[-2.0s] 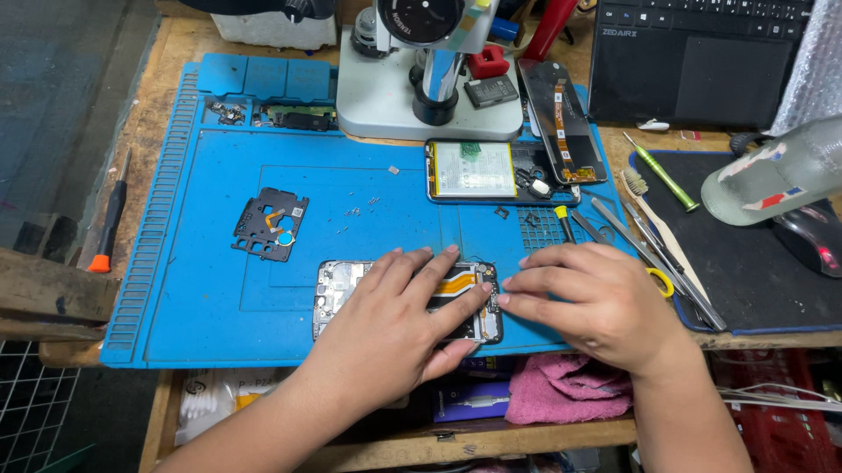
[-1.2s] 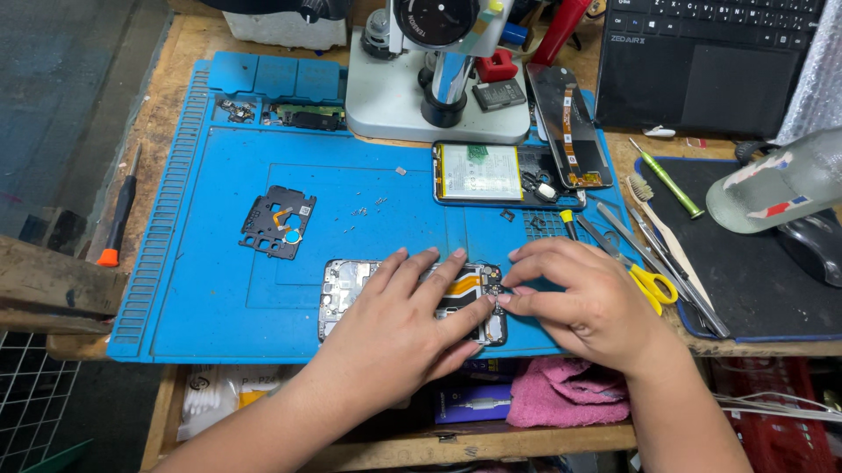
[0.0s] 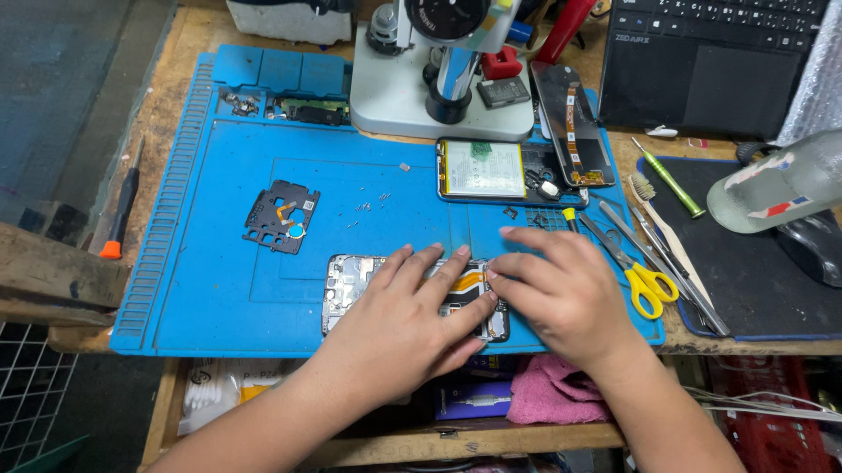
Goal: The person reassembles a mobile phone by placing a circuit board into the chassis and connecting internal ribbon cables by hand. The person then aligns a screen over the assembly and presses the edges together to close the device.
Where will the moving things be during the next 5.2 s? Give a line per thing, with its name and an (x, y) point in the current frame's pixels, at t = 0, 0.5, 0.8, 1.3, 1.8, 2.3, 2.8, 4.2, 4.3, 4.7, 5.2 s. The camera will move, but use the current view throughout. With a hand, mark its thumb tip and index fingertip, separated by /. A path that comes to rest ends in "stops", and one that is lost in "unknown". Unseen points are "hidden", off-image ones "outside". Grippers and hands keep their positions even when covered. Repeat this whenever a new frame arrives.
open phone chassis with orange ribbon cable: (416, 298) (417, 299) (417, 300) (418, 303) (421, 307) (416, 307) (418, 308) (395, 312) (395, 312) (394, 309) (409, 313)
left hand: (479, 344)/(487, 294) (479, 345)/(488, 295) (479, 345)/(491, 297) (480, 347)/(495, 298) (381, 267)/(390, 241) (351, 286)/(373, 271) (359, 296)/(365, 280) (355, 370)/(348, 274) (355, 364)/(349, 276) (356, 358)/(349, 279) (354, 367)/(358, 280)
right hand: (511, 290)/(495, 274) (523, 287)/(492, 277) (547, 257)/(536, 238) (493, 271)/(491, 257) (499, 248)/(492, 234) (506, 264)/(471, 245) (496, 264)/(458, 249) (389, 372)/(374, 272) (389, 372)/(374, 276) (388, 366)/(375, 279) (424, 281)/(397, 259)

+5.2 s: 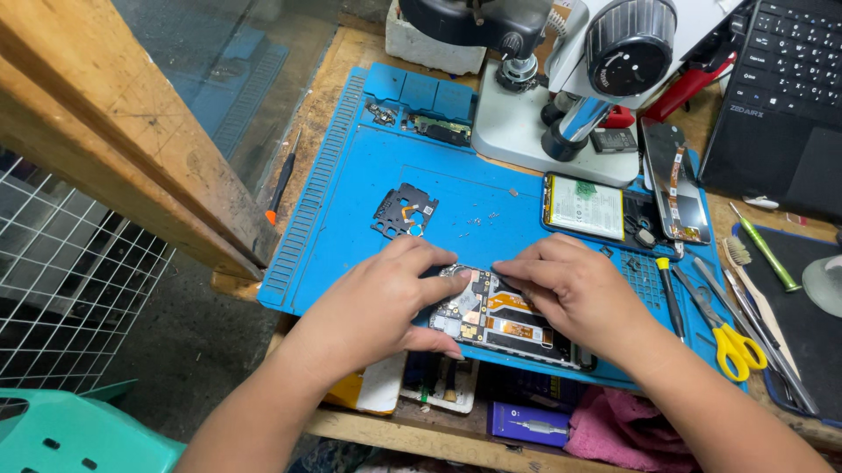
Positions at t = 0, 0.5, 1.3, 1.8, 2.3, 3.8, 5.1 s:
right hand: (517, 292)/(497, 268) (512, 282)/(497, 269) (509, 275)/(512, 268) (519, 295)/(486, 276) (511, 299)/(485, 284) (481, 279)/(471, 265) (486, 284)/(463, 266)

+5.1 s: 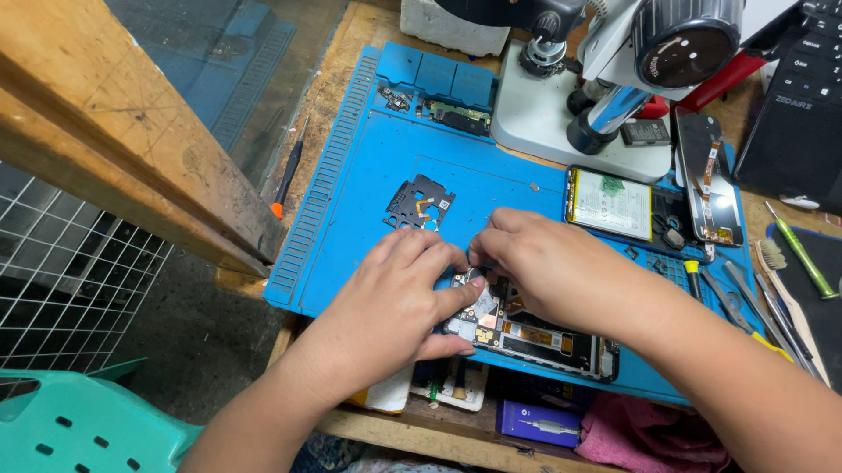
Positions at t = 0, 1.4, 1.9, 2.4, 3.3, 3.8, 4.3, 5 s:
right hand: (503, 284)/(479, 263) (495, 272)/(490, 263) (502, 290)/(490, 265) (522, 297)/(490, 267) (490, 263)/(488, 257) (489, 262)/(484, 255) (489, 263)/(481, 256) (498, 264)/(489, 259)

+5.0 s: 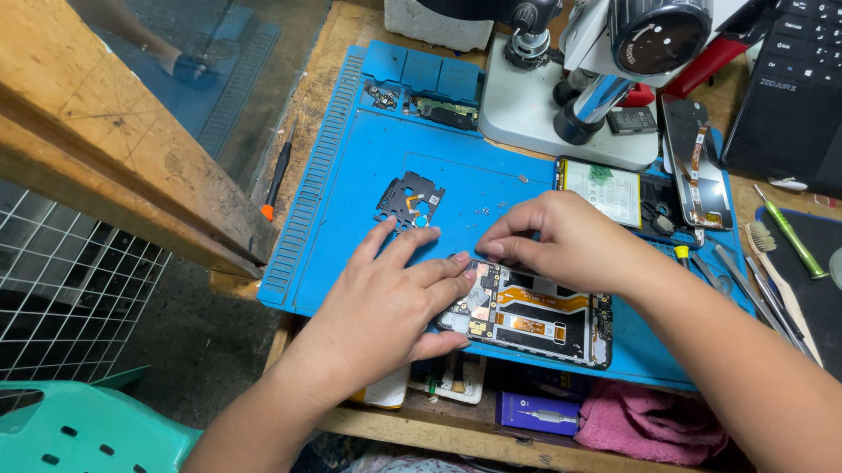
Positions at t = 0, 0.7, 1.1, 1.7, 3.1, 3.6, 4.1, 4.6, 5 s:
left hand: (461, 343)/(469, 275) (495, 356)/(490, 265) (503, 347)/(491, 267) (524, 353)/(509, 270) (537, 357)/(508, 285) (546, 355)/(552, 278) (488, 299)/(516, 241) (471, 304)/(480, 272) (480, 302)/(474, 299)
right hand: (490, 256)/(482, 252) (546, 285)/(518, 268) (570, 298)/(543, 282) (606, 301)/(567, 282) (608, 302)/(576, 281) (621, 306)/(592, 284) (622, 315)/(595, 290) (620, 313)/(597, 289) (635, 311)/(597, 287)

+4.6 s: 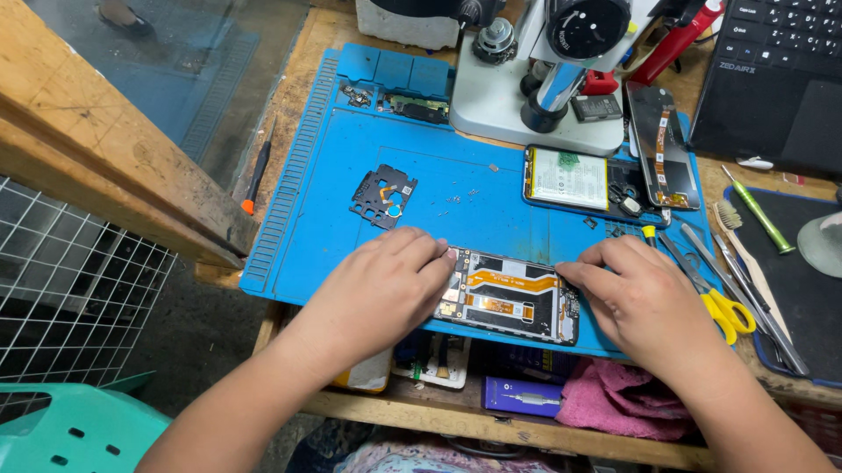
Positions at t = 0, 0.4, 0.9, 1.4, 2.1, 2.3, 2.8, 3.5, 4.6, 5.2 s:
left hand: (439, 287)/(447, 256) (450, 286)/(444, 283) (489, 295)/(493, 272) (511, 291)/(541, 257) (516, 292)/(548, 259) (518, 293)/(547, 259) (517, 290)/(554, 261) (518, 294)/(555, 270) (519, 292)/(554, 269) (518, 297)/(558, 276)
right hand: (586, 291)/(563, 269) (601, 289)/(564, 267) (603, 286)/(568, 265) (600, 282)/(572, 261) (581, 280)/(587, 214) (575, 284)/(591, 215) (579, 291)/(584, 233) (590, 308)/(562, 281) (594, 305)/(572, 277) (605, 312)/(572, 284)

